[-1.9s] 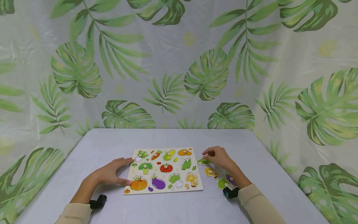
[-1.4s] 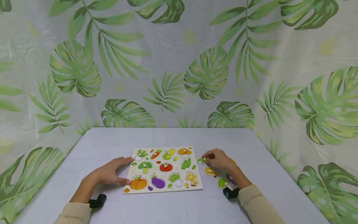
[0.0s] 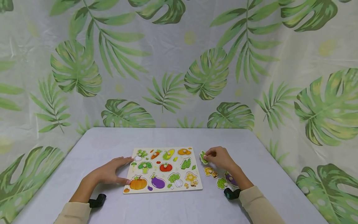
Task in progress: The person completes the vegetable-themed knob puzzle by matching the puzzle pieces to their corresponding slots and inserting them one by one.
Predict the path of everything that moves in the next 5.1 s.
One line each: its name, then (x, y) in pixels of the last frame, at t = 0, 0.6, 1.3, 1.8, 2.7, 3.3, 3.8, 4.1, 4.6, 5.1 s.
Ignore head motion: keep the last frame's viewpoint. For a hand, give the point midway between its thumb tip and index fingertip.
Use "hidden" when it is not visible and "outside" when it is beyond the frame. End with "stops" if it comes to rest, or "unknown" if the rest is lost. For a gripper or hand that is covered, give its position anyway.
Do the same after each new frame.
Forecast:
green pea pod puzzle piece: (204, 157) (201, 155) (194, 156) (189, 159) (186, 163) stops
right hand: (206, 156) (203, 155) (196, 155) (193, 157) (189, 162) stops

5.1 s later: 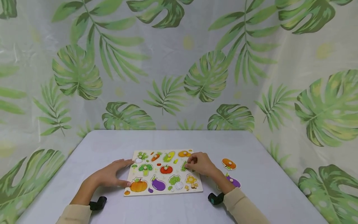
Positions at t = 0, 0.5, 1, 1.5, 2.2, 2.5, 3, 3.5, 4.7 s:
right hand: (189, 164) (190, 162) (199, 155) (211, 153) (226, 155) (228, 158) (231, 163) (231, 163) (227, 158)

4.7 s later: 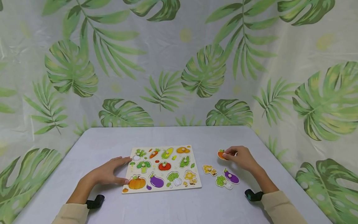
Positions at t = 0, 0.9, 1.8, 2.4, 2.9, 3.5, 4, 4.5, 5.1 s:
orange pumpkin puzzle piece: (225, 155) (202, 151) (179, 155) (166, 160) (157, 164) (147, 169) (141, 176) (137, 181) (136, 183)
right hand: (225, 154) (203, 150) (181, 155) (168, 159) (159, 164) (149, 169) (144, 174) (140, 180) (138, 182)

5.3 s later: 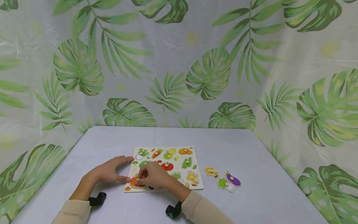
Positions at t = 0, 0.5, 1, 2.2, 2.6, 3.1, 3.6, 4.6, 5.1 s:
right hand: (140, 181) (141, 182) (142, 178) (168, 166) (182, 162) (199, 159) (215, 160) (232, 171) (233, 178)

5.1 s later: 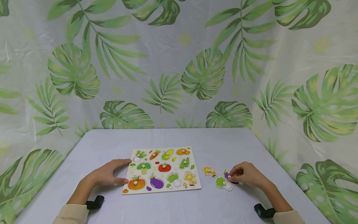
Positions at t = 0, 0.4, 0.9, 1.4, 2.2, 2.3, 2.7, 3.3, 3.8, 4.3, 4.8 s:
purple eggplant puzzle piece: (231, 178) (231, 177) (230, 172) (224, 167) (211, 162) (209, 162) (202, 161) (189, 160) (181, 162) (172, 164) (164, 167)
right hand: (230, 177) (231, 175) (230, 171) (224, 166) (212, 162) (210, 162) (203, 161) (190, 160) (182, 162) (173, 164) (165, 166)

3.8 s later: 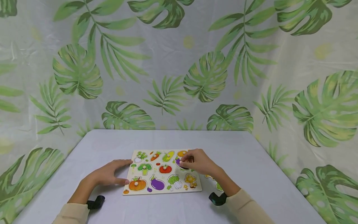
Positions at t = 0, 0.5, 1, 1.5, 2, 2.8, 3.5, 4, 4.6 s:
purple eggplant puzzle piece: (182, 164) (173, 166) (165, 168) (158, 174) (157, 181) stops
right hand: (183, 163) (174, 165) (166, 168) (159, 173) (158, 180) (158, 183) (158, 182) (160, 177) (171, 169)

